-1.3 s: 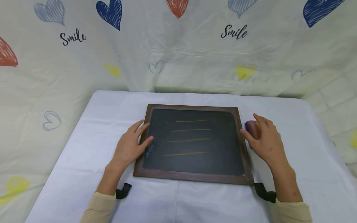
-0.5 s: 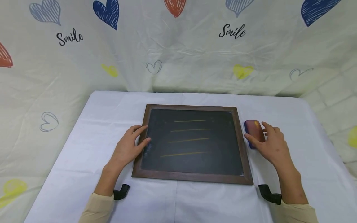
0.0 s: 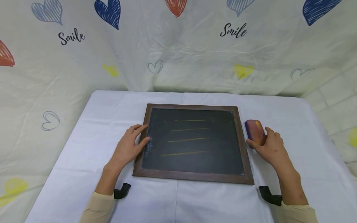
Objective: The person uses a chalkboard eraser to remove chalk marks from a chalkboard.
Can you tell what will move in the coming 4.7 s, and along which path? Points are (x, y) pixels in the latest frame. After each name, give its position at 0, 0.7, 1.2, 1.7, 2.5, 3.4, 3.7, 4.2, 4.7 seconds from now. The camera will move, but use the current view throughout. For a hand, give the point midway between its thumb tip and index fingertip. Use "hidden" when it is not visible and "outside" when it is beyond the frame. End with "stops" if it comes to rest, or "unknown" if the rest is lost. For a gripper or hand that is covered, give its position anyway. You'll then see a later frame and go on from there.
blue chalkboard eraser with reddish felt: (255, 133) (257, 129) (259, 125) (257, 122) (249, 121) (232, 114) (225, 115) (219, 116) (213, 116)
right hand: (263, 135) (268, 131) (272, 124) (272, 122) (255, 114) (232, 111) (224, 113) (219, 115) (213, 115)

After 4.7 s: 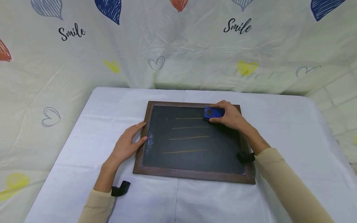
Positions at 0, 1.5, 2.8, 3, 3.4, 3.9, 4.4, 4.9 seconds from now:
blue chalkboard eraser with reddish felt: (215, 114) (182, 115) (175, 116) (176, 116) (189, 115) (201, 115) (214, 116) (220, 116)
right hand: (215, 113) (181, 116) (174, 117) (176, 117) (188, 116) (202, 115) (214, 115) (220, 115)

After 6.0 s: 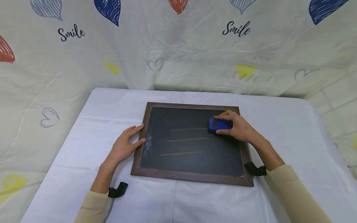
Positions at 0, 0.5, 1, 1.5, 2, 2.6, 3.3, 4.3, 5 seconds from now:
blue chalkboard eraser with reddish felt: (220, 125) (220, 127) (219, 127) (209, 126) (193, 126) (178, 127) (167, 129) (186, 122) (215, 120)
right hand: (220, 124) (220, 126) (218, 126) (209, 125) (192, 125) (177, 126) (165, 129) (186, 121) (215, 119)

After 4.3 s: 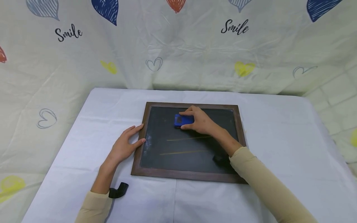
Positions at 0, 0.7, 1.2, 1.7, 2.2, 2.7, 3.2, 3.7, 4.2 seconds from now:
blue chalkboard eraser with reddish felt: (185, 121) (214, 118) (219, 118) (220, 123) (220, 132) (221, 134) (215, 134) (200, 134) (185, 135)
right hand: (185, 121) (215, 118) (219, 118) (220, 123) (220, 132) (220, 134) (214, 134) (199, 134) (184, 135)

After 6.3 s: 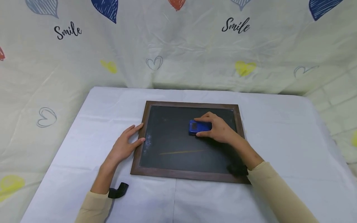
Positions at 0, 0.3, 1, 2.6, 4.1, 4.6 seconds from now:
blue chalkboard eraser with reddish felt: (201, 128) (208, 127) (221, 127) (222, 142) (197, 147) (184, 148)
right hand: (201, 127) (208, 127) (221, 127) (221, 142) (197, 147) (184, 149)

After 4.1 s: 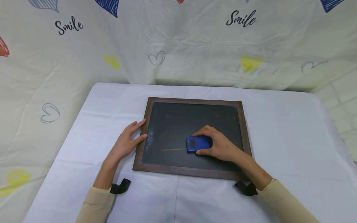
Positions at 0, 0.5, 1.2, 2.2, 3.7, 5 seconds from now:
blue chalkboard eraser with reddish felt: (199, 144) (186, 146) (168, 148) (167, 145) (217, 131) (234, 122)
right hand: (199, 145) (186, 147) (167, 150) (166, 146) (217, 130) (237, 121)

